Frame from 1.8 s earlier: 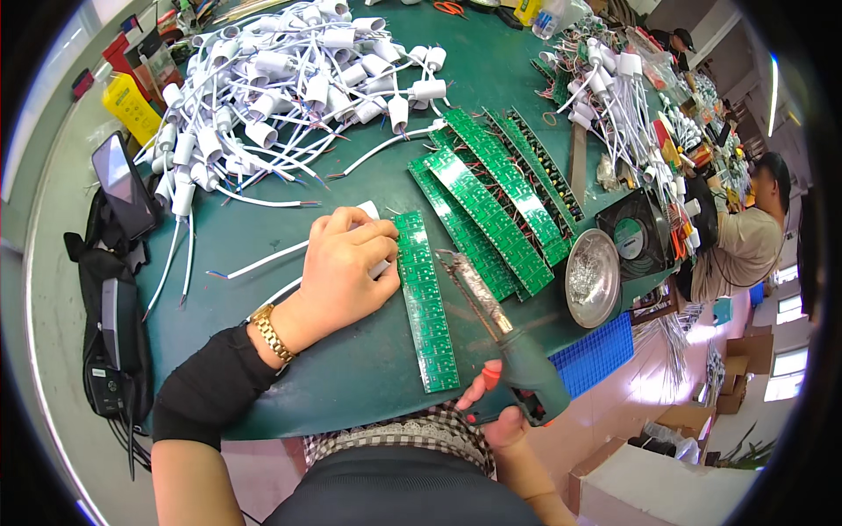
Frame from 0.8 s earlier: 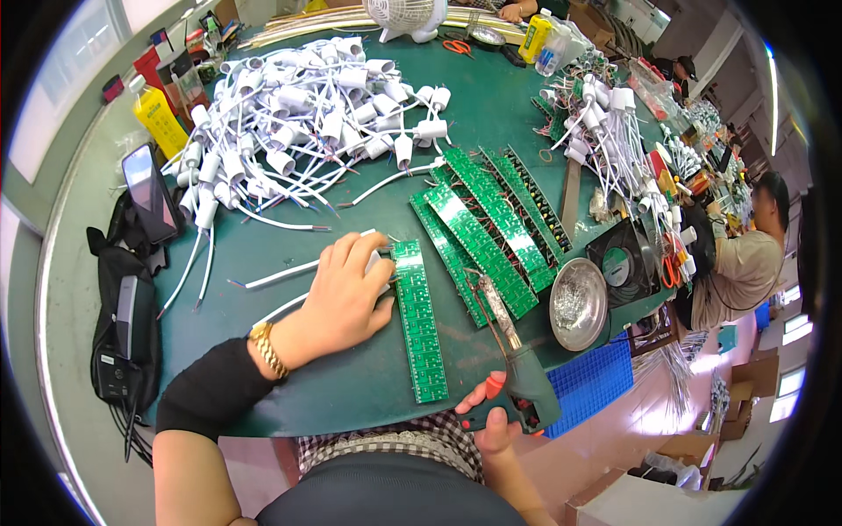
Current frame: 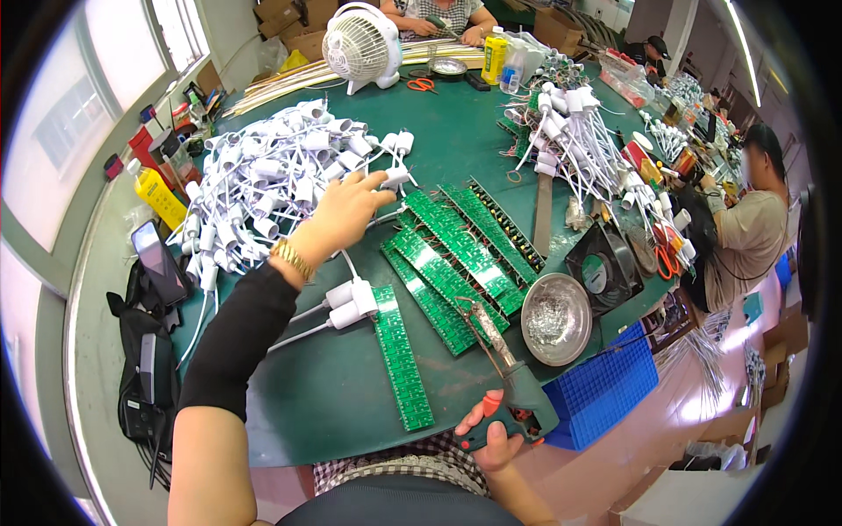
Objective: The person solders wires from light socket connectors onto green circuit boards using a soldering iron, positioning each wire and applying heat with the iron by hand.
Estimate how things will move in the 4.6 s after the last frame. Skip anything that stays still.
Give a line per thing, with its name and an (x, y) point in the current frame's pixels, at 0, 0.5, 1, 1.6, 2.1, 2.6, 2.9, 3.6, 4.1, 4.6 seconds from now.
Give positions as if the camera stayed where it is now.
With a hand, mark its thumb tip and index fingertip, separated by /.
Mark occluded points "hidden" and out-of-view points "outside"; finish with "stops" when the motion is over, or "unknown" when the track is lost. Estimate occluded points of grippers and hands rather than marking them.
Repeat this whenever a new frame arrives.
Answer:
green soldering gun: (522, 392) (515, 398) (515, 399) (508, 395) (469, 416) (467, 416) (486, 410) (488, 398) (473, 401) (468, 401)
white light socket with cable: (345, 212) (301, 234) (349, 323) (353, 332) stops
left hand: (368, 208)/(382, 204) (324, 229)/(323, 203) (361, 341)/(368, 334) (366, 333)/(366, 328) stops
right hand: (492, 426)/(490, 391) (484, 432)/(484, 394) (480, 432)/(483, 393) (477, 433)/(479, 395) (443, 451)/(446, 421) (441, 445)/(441, 438) (453, 443)/(451, 417) (459, 433)/(459, 403) (451, 437)/(451, 413) (448, 437)/(449, 415)

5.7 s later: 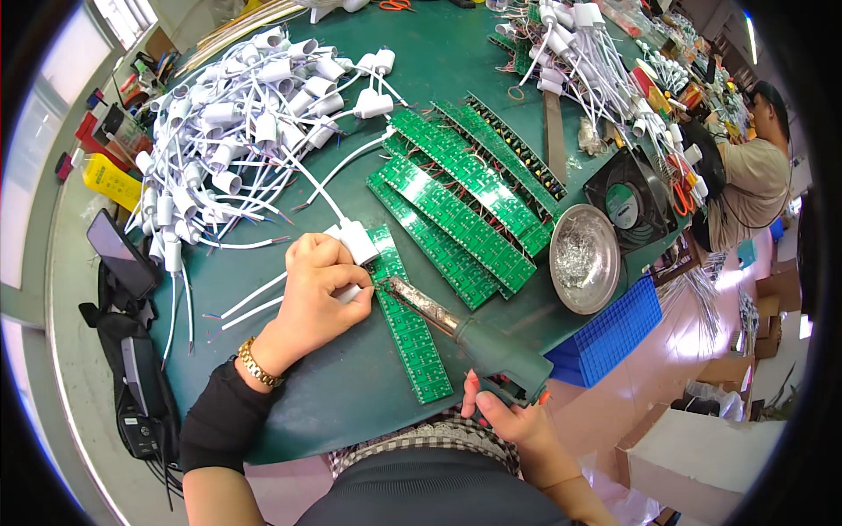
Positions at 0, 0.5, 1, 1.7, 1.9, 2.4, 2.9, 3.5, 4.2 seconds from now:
green soldering gun: (496, 354) (511, 347) (503, 341) (515, 349) (516, 349) (513, 357) (518, 364) (503, 367) (509, 384)
white light socket with cable: (375, 105) (375, 105) (375, 105) (375, 105) (375, 105) (375, 105) (375, 105) (375, 105) (346, 323)
left hand: (361, 291)/(362, 286) (364, 290)/(364, 288) (362, 288)/(364, 285) (365, 288)/(365, 285) (365, 288)/(365, 285) (366, 288)/(366, 285) (362, 298)/(370, 278) (339, 181)/(349, 135) (341, 347)/(351, 288)
right hand: (475, 398)/(469, 374) (482, 394)/(475, 365) (480, 390)/(474, 363) (487, 395)/(480, 359) (486, 396)/(480, 359) (483, 401)/(478, 363) (484, 406)/(478, 364) (475, 409)/(471, 368) (473, 418)/(468, 376)

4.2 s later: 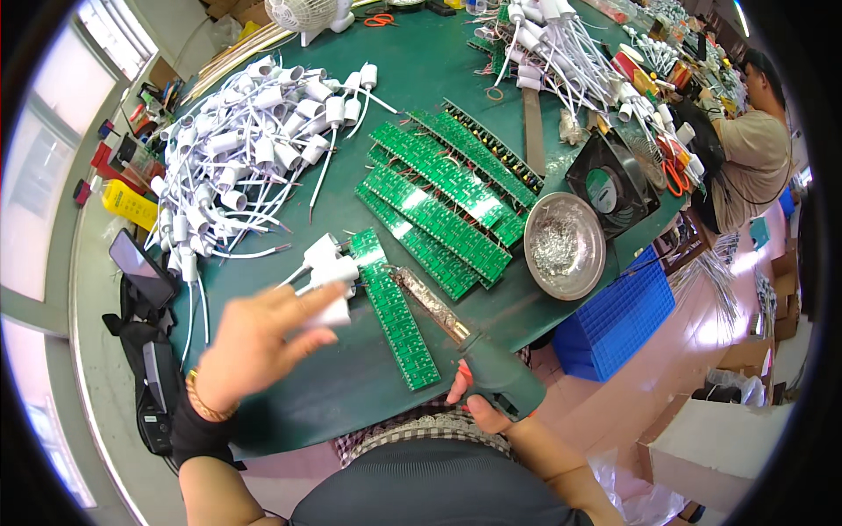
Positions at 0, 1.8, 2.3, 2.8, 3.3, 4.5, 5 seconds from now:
green soldering gun: (496, 371) (496, 369) (486, 379) (478, 386) (498, 367) (490, 375) (483, 370)
white light socket with cable: (329, 312) (342, 311) (342, 312) (344, 311) (347, 309) (348, 300) (348, 300)
left hand: (328, 335)/(333, 281) (358, 304)/(355, 300) (355, 304)/(353, 303) (358, 303)/(355, 301) (359, 304)/(355, 304) (357, 294)/(355, 288) (358, 294)/(357, 287)
right hand: (461, 405)/(455, 364) (461, 409)/(455, 364) (454, 418)/(457, 377) (453, 415)/(449, 392) (462, 405)/(465, 364) (456, 408)/(456, 375) (457, 401)/(454, 382)

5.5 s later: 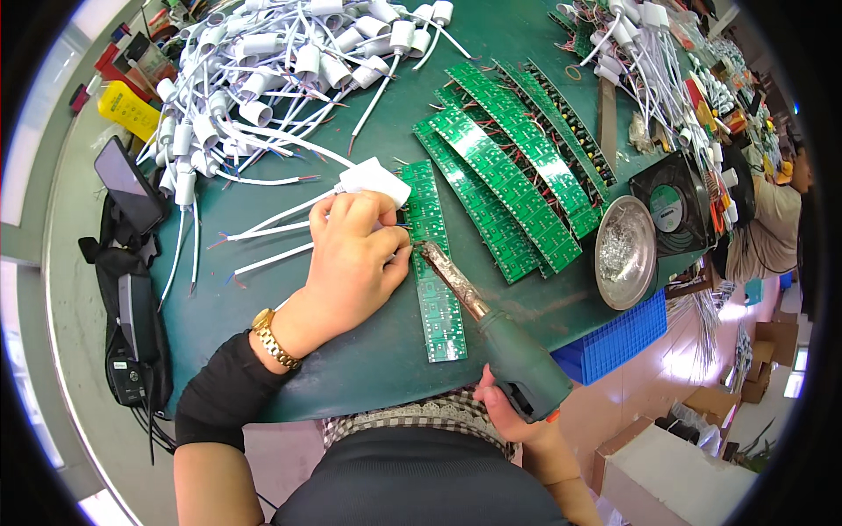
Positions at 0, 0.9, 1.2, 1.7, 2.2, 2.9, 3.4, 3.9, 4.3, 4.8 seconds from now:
green soldering gun: (517, 356) (548, 331) (543, 334) (542, 333) (544, 334) (572, 311) (583, 314) (566, 319) (564, 356) (523, 395)
white light socket with cable: hidden hidden hidden hidden (372, 257) (412, 215) stops
white light socket with cable: (184, 188) (184, 188) (184, 188) (184, 188) (184, 188) (185, 188) (186, 187) (293, 237) (387, 277) (387, 277)
left hand: (396, 252)/(399, 245) (401, 253)/(402, 245) (400, 251)/(400, 243) (400, 253)/(401, 245) (337, 282)/(330, 261) (208, 162)/(201, 133) (203, 179)/(195, 164) (397, 274)/(406, 271) (400, 272)/(402, 262) (399, 271)/(400, 264)
right hand: (483, 390)/(486, 374) (510, 377)/(510, 332) (507, 379)/(506, 330) (505, 379)/(506, 329) (505, 383)/(506, 331) (552, 369)/(544, 319) (561, 365)/(542, 320) (533, 378)/(522, 326) (525, 410)/(511, 351) (475, 416)/(485, 387)

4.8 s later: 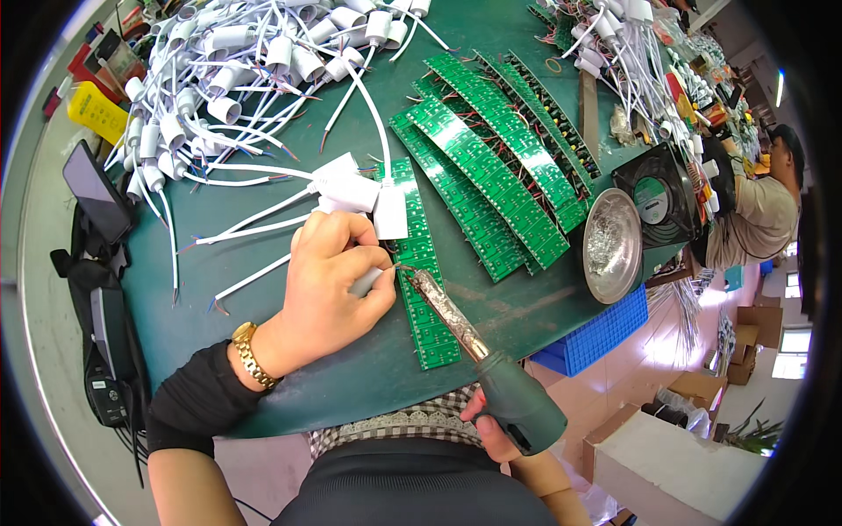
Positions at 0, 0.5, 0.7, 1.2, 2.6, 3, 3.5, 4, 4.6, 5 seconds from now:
green soldering gun: (513, 394) (507, 399) (525, 404) (548, 381) (524, 391) (544, 387) (572, 346) (541, 311) (546, 325) (536, 325)
left hand: (379, 273)/(380, 266) (381, 273)/(385, 264) (382, 273)/(386, 266) (384, 271)/(385, 264) (379, 276)/(388, 273) (380, 274)/(387, 270) (389, 276)/(390, 271) (340, 277)/(391, 238) (287, 83)/(304, 52) (288, 126)/(317, 102)
right hand: (466, 419)/(474, 388) (467, 415)/(469, 397) (485, 420)/(483, 396) (498, 409)/(505, 366) (473, 414)/(482, 391) (491, 412)/(496, 377) (529, 391)/(524, 345) (510, 365)/(496, 321) (511, 368)/(500, 323) (492, 373)/(488, 324)

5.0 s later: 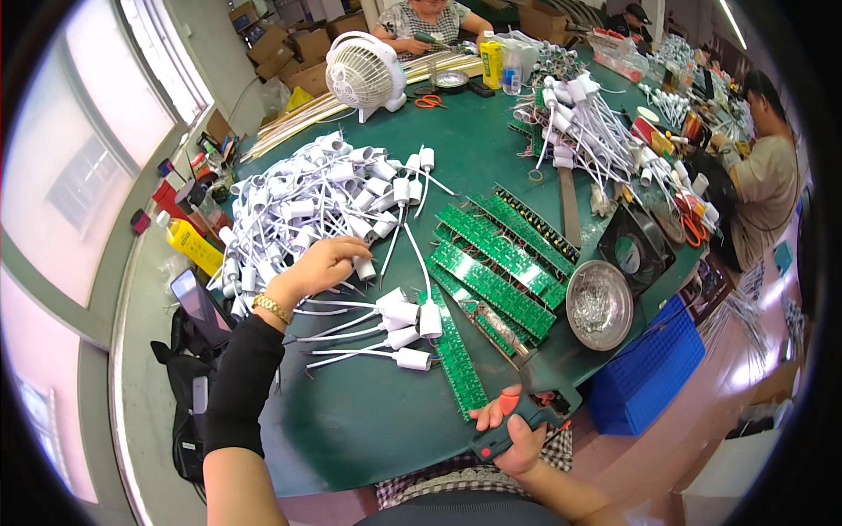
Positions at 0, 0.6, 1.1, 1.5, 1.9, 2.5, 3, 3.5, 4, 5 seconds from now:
green soldering gun: (542, 381) (540, 393) (534, 387) (540, 388) (548, 436) (531, 450) (549, 446) (552, 440) (559, 431) (536, 452)
white light socket with cable: (363, 267) (355, 333) (423, 375) (416, 382) hidden hidden hidden hidden hidden hidden
left hand: (353, 273)/(370, 255) (358, 345)/(349, 299) (434, 389)/(442, 381) (429, 373)/(430, 367) (432, 373)/(434, 370) stops
right hand: (513, 421)/(507, 388) (509, 427)/(505, 394) (499, 425)/(495, 392) (503, 429)/(500, 395) (511, 471)/(511, 440) (508, 468)/(509, 462) (512, 468)/(517, 444) (512, 467)/(516, 438) (524, 458)/(526, 430) (510, 479)/(509, 458)

